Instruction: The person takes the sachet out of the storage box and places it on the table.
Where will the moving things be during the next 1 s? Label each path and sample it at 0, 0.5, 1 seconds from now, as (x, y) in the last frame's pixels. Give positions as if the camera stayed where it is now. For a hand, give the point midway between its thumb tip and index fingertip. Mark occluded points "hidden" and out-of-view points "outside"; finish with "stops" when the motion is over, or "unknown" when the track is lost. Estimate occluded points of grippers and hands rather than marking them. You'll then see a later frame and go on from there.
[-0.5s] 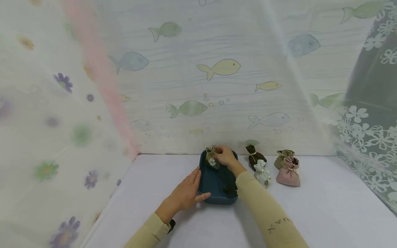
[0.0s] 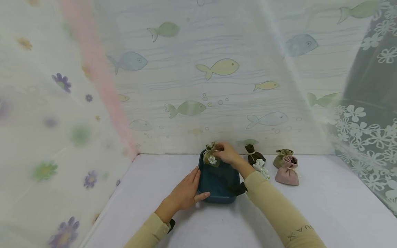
olive drawstring sachet with white flower: (212, 156) (219, 160) (244, 162)
right hand: (211, 151) (220, 154) (245, 158)

